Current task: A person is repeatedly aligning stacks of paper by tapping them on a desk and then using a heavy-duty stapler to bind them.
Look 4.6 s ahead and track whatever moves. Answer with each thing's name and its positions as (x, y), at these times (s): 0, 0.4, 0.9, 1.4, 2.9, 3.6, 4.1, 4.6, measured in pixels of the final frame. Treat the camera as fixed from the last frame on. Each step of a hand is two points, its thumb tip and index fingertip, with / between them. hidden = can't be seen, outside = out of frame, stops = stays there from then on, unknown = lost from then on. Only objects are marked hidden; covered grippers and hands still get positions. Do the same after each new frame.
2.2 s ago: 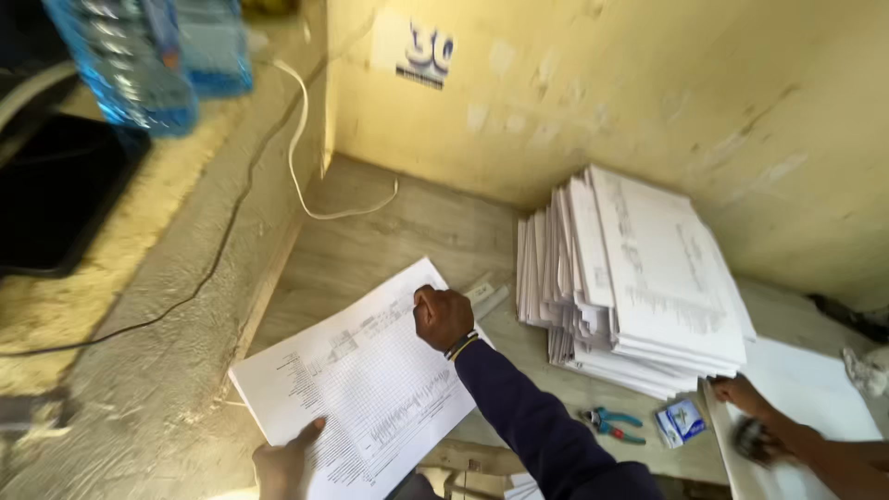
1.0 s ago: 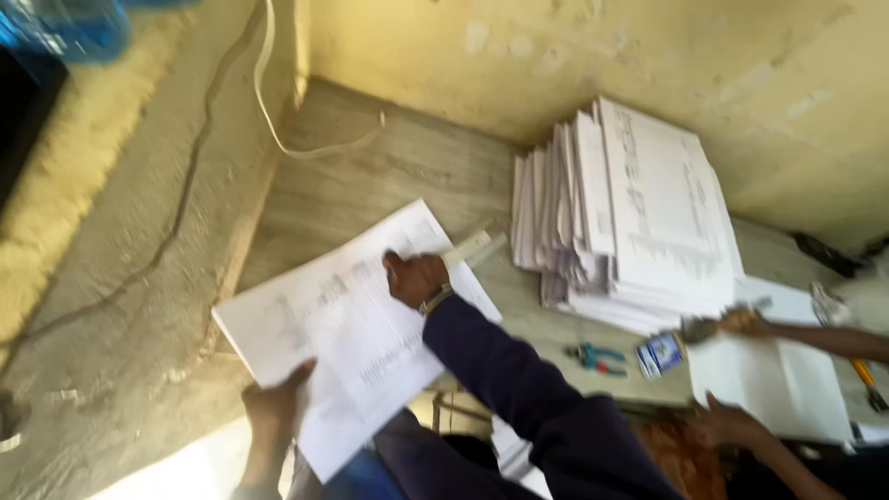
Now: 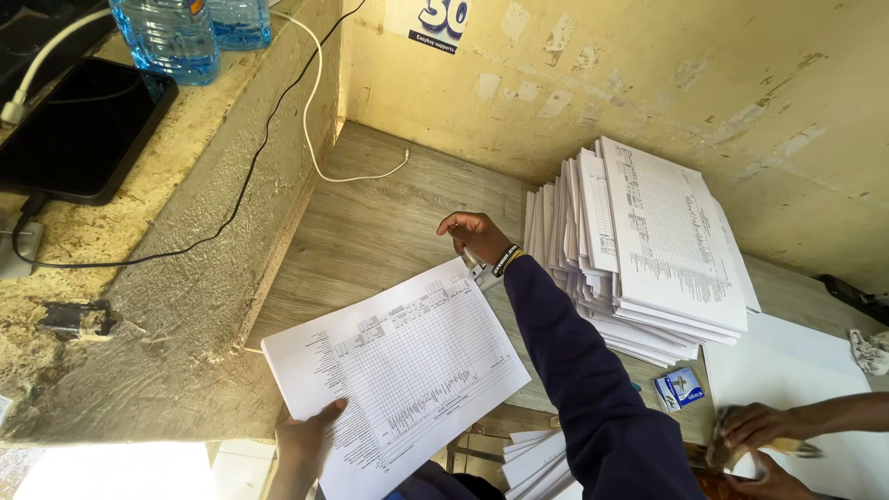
stack of printed forms: (396, 382) (397, 374) (398, 376) (388, 381) (383, 382) (381, 370) (371, 375) (383, 364)
heavy-duty stapler: (475, 267) (476, 266) (477, 268) (478, 269) (489, 265) (485, 268) (463, 250) (467, 206)
left hand: (348, 409)/(332, 404) (348, 410)/(333, 408) (348, 408)/(333, 405) (347, 406)/(325, 418) (345, 402)/(326, 397) (332, 405)/(318, 404) (316, 413)/(301, 423) (322, 389)/(304, 398)
right hand: (442, 232)/(434, 241) (444, 238)/(434, 247) (429, 267)/(418, 276) (408, 280)/(410, 280) (434, 275)/(416, 280) (522, 211)/(503, 202) (488, 270)/(475, 268) (456, 447)/(442, 469)

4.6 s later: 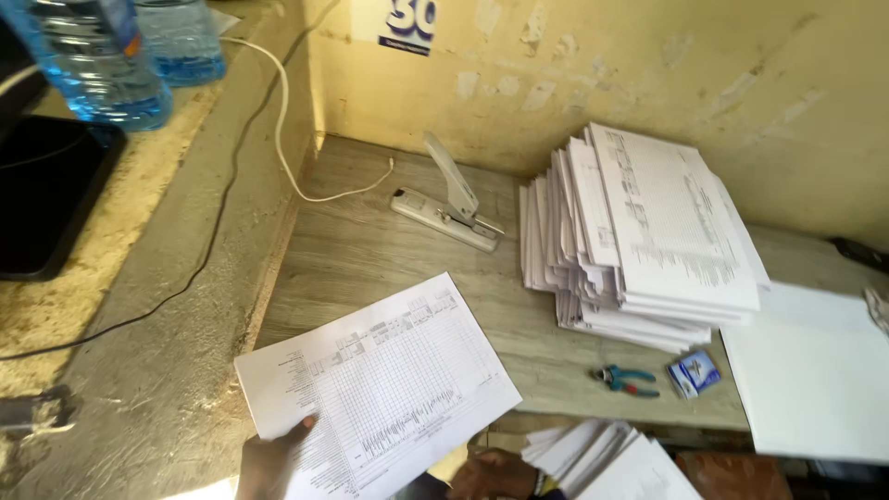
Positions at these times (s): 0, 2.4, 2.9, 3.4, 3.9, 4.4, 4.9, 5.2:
stack of printed forms: (378, 392) (636, 453) stops
stack of printed forms: (671, 215) (671, 215) (671, 215) (669, 214) (669, 222) (670, 222) (624, 240) (411, 385)

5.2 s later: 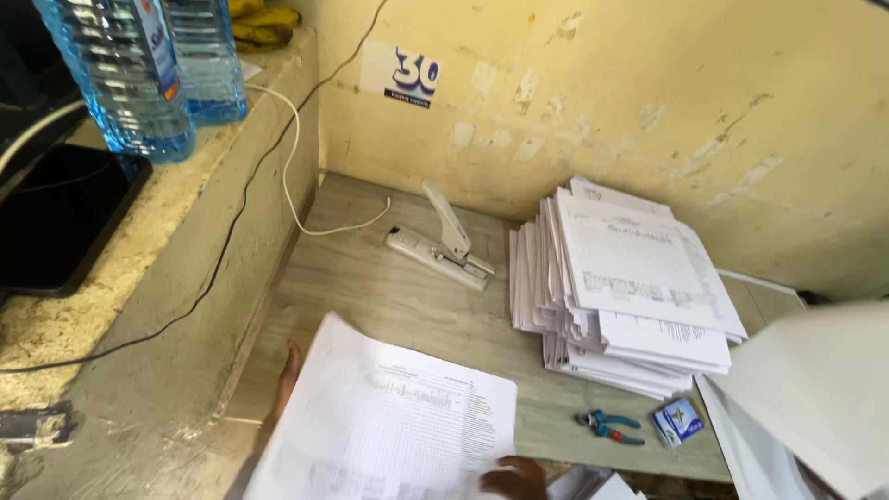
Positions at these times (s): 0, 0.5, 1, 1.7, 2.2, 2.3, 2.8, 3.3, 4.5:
stack of printed forms: (396, 424) outside (429, 319) (413, 379) (420, 375) (416, 378) (395, 383) (424, 312) (445, 320)
left hand: (294, 352)/(334, 364) (265, 411)/(280, 442) unknown
right hand: (500, 499)/(482, 487) outside/(478, 478) (543, 308)/(540, 297) (498, 494)/(478, 462) (526, 458)/(519, 430) (541, 435)/(507, 426) (481, 367)/(484, 377) (557, 373)/(560, 365) (572, 354)/(568, 332)

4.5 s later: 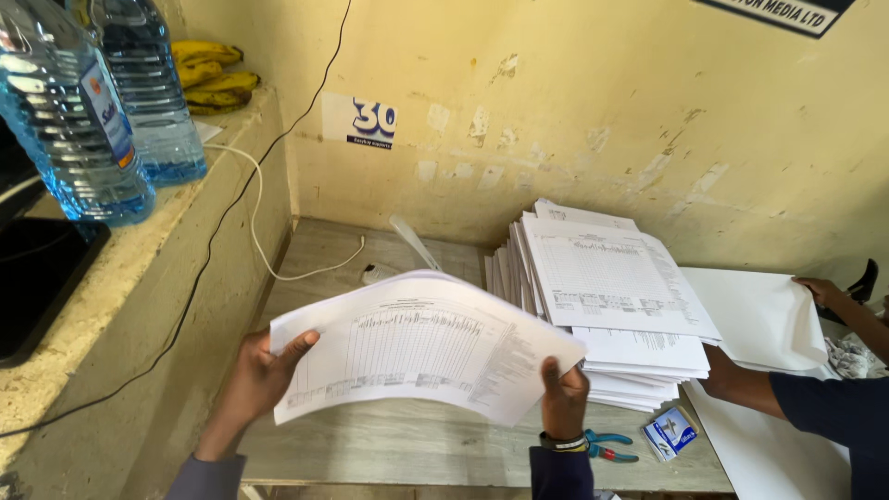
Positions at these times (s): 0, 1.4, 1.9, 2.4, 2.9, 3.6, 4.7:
stack of printed forms: (420, 350) (418, 389) (420, 386) (422, 385) (419, 380) (422, 390) (428, 375)
left hand: (316, 346)/(313, 353) (332, 399)/(320, 397) (333, 394)/(322, 386) (333, 395)/(323, 387) (324, 388)/(313, 379) (337, 399)/(330, 397) (340, 379)/(331, 374)
right hand: (550, 370)/(546, 349) (526, 406)/(522, 407) (530, 407)/(529, 390) (529, 402)/(525, 394) (526, 397)/(533, 413) (522, 413)/(526, 397) (530, 402)/(530, 399)

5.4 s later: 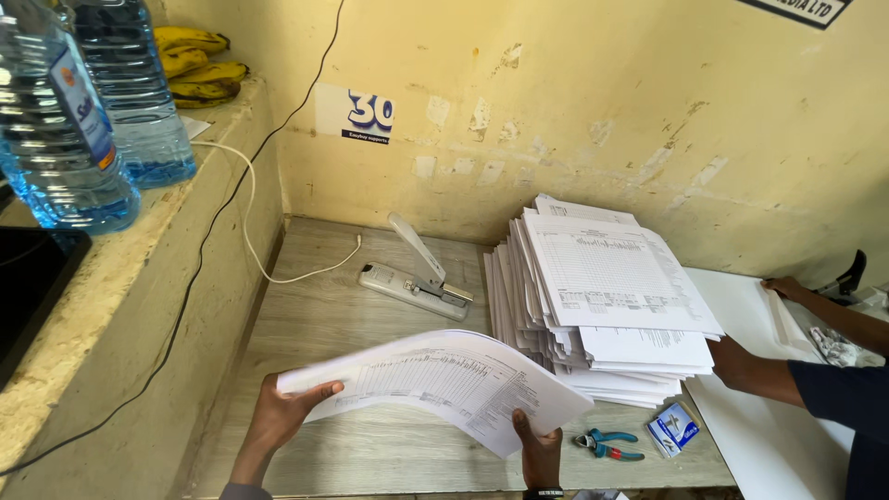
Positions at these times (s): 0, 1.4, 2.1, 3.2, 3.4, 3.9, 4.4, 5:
stack of printed forms: (431, 381) (434, 376) (459, 326) (466, 350) (466, 363) (490, 331) (463, 349) (464, 306)
left hand: (342, 393)/(335, 391) (406, 351)/(410, 328) (408, 317)/(367, 339) (398, 374)/(393, 358) (399, 390)/(398, 372) (405, 355)/(396, 368) (401, 370)/(389, 362) (400, 336)/(393, 356)
right hand: (520, 420)/(527, 404) (522, 408)/(526, 395) (549, 414)/(529, 358) (502, 397)/(494, 411) (480, 414)/(478, 410) (523, 377)/(515, 393) (510, 391)/(506, 382) (527, 370)/(517, 360)

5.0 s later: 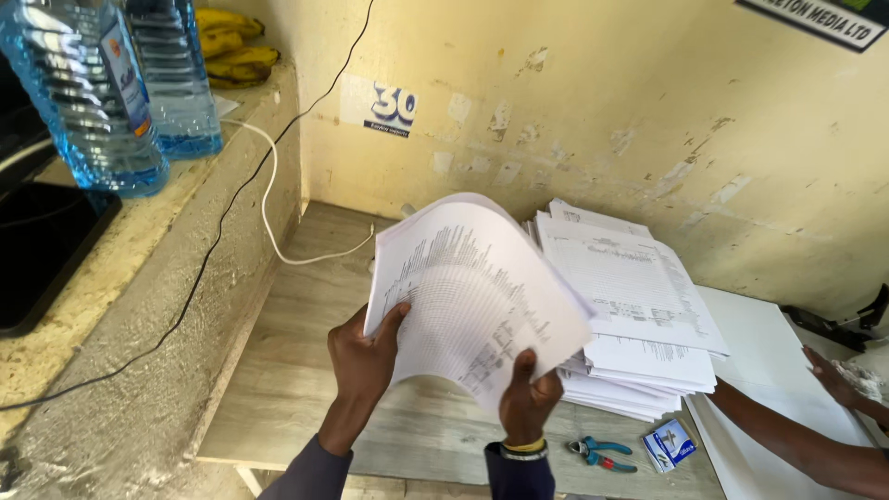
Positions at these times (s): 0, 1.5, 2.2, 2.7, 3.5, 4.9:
stack of printed forms: (469, 299) (462, 356) (472, 371) (478, 366) (460, 372) (462, 369)
left hand: (405, 321)/(397, 340) (396, 367)/(383, 354) (409, 371)/(402, 369) (409, 369)/(400, 374) (402, 387)/(392, 384) (402, 382)/(394, 381)
right hand: (526, 367)/(518, 357) (499, 403)/(499, 390) (522, 405)/(522, 401) (514, 408)/(508, 403) (505, 414)/(497, 408) (512, 409)/(509, 402)

